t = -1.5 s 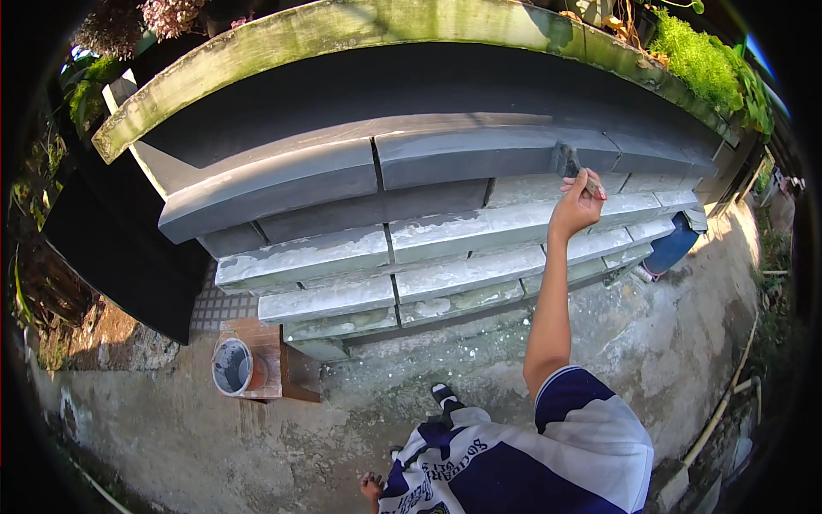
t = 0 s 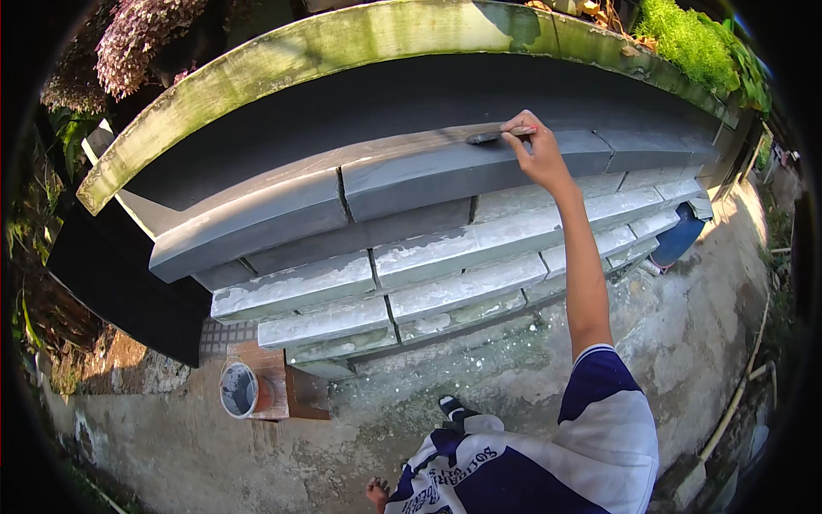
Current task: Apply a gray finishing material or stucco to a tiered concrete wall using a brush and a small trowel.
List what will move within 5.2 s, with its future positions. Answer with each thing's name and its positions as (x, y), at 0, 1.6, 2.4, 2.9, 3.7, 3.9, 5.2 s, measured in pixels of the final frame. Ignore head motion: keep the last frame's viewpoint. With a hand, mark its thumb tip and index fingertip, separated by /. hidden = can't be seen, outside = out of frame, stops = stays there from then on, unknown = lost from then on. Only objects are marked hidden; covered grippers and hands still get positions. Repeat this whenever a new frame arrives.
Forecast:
paint brush with red-tipped handle: (495, 135) (581, 128) (312, 412) (407, 363) (464, 347) (486, 264) (458, 217)
left hand: (376, 478)/(371, 477) (383, 467)/(379, 463) outside/(376, 511) (366, 513)/(364, 509) (376, 467)/(376, 461) (377, 474)/(376, 468) (406, 472)/(403, 465)
right hand: (506, 137)/(509, 135) (582, 129)/(586, 131) (313, 404)/(315, 398) (437, 378)/(430, 372) (472, 365)/(477, 354) (488, 287)/(493, 275) (459, 237)/(461, 221)

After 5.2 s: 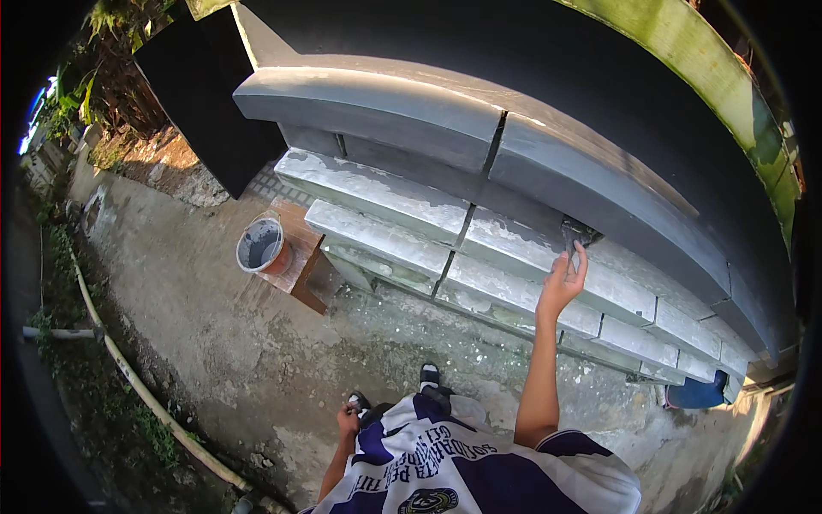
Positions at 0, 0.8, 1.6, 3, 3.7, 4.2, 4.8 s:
paint brush with red-tipped handle: (575, 239) (322, 317) (308, 330) (246, 255) (265, 261) stops
left hand: (353, 410)/(355, 403) (305, 451)/(303, 447) (261, 447)/(259, 445) (183, 277)/(184, 276) (242, 273)/(248, 274) (241, 266)/(245, 265) (241, 266)/(244, 266)
right hand: (563, 258)/(575, 245) (334, 341)/(337, 323) (314, 335)/(317, 343) (251, 250)/(253, 257) (267, 257)/(270, 260) stops

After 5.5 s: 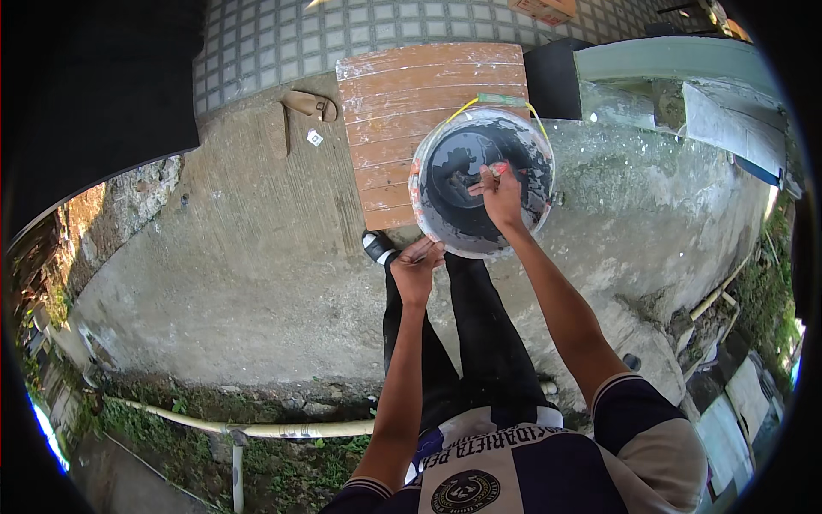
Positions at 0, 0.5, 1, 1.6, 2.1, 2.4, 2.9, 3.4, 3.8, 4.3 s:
paint brush with red-tipped handle: (473, 184) (464, 193) (460, 184) (468, 185) (472, 197) (480, 184) (464, 201) (478, 188) (507, 224) (584, 344)
right hand: (483, 169)/(485, 173) (481, 172)/(484, 180) (476, 173)/(476, 178) (493, 172)/(490, 177) (502, 176)/(500, 185) (480, 179)/(490, 177) (459, 202)/(461, 197) (474, 190)/(483, 184) (536, 214)/(536, 210) (596, 374)/(590, 367)

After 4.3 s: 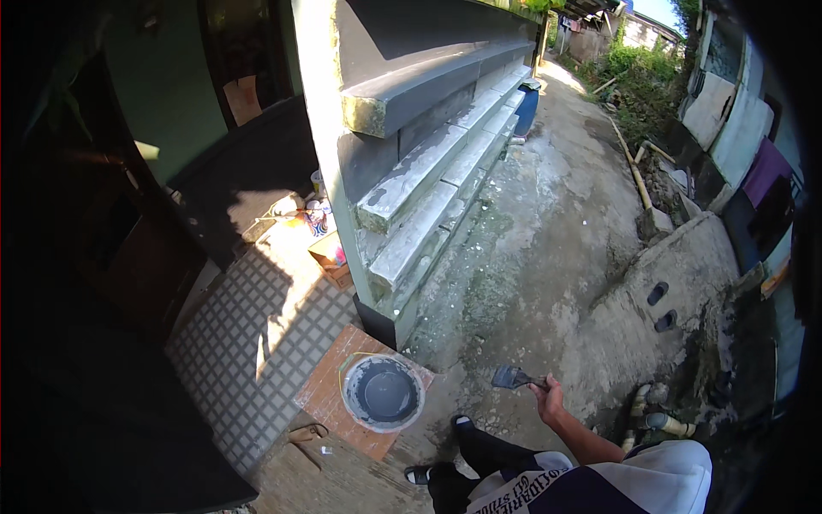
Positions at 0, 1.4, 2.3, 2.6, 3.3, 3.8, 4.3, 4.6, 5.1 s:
paint brush with red-tipped handle: (516, 378) (591, 243) (578, 158) (583, 153) (565, 138) (573, 140) (585, 150) (576, 148) (567, 141)
left hand: (403, 486)/(399, 482) (461, 324)/(457, 328) (480, 93)/(490, 84) (476, 91)/(478, 80) (498, 86)/(494, 75) (522, 100)/(512, 91) (490, 77)/(489, 66) (500, 90)/(498, 86) (474, 80)/(468, 84)
right hand: (550, 373)/(542, 376) (594, 260)/(591, 257) (584, 166)/(580, 167) (588, 159)/(584, 160) (571, 143)/(567, 144) (582, 145)/(577, 146) (591, 155)/(587, 155) (582, 153)/(579, 153) (575, 146)/(572, 147)

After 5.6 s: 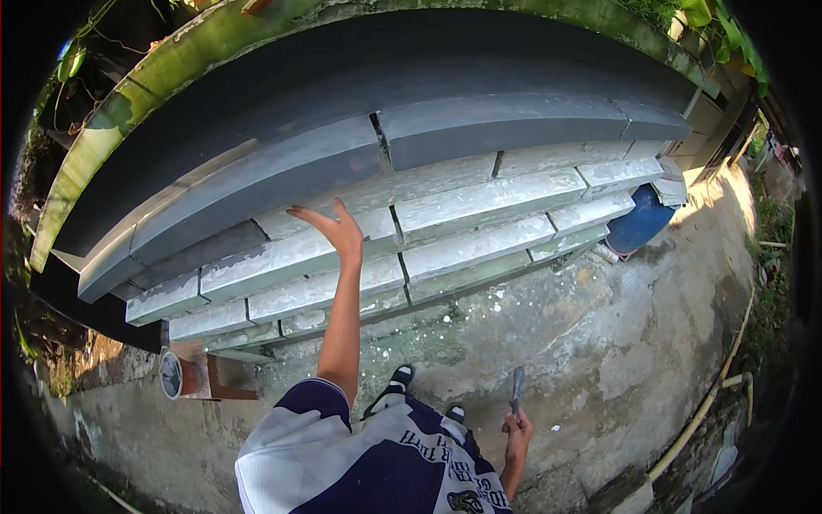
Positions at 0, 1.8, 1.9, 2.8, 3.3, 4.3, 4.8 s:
paint brush with red-tipped handle: (516, 391) (528, 390) (528, 393) (556, 433) (466, 361) (288, 258) (295, 268)
left hand: (341, 199)/(303, 202) (348, 179)/(310, 176) (343, 172)/(305, 171) (496, 277)/(492, 265) (370, 419)/(365, 415) (289, 436)/(285, 428) (328, 442)/(322, 433)
right hand: (507, 415)/(507, 409) (517, 411)/(521, 402) (517, 414)/(521, 405) (541, 449)/(543, 443) (472, 384)/(471, 376) (295, 283)/(301, 266) (303, 298)/(305, 276)

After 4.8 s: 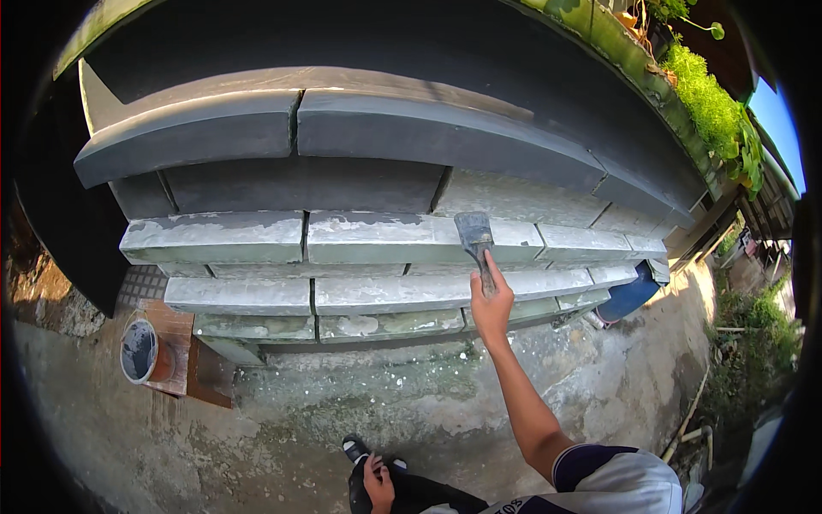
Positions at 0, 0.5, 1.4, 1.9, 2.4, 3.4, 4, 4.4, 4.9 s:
paint brush with red-tipped handle: (478, 242) (484, 214) (471, 174) (467, 186) (484, 183) (464, 210) (494, 181) (498, 183) (504, 179)
left hand: (384, 467)/(374, 456) outside outside outside outside outside outside outside outside
right hand: (477, 276)/(488, 253) (485, 250)/(497, 228) (467, 200)/(479, 181) (470, 222)/(475, 201) (486, 214)/(491, 196) (480, 244)/(480, 226) (497, 208)/(499, 189) (500, 217)/(500, 197) (502, 212)/(505, 195)

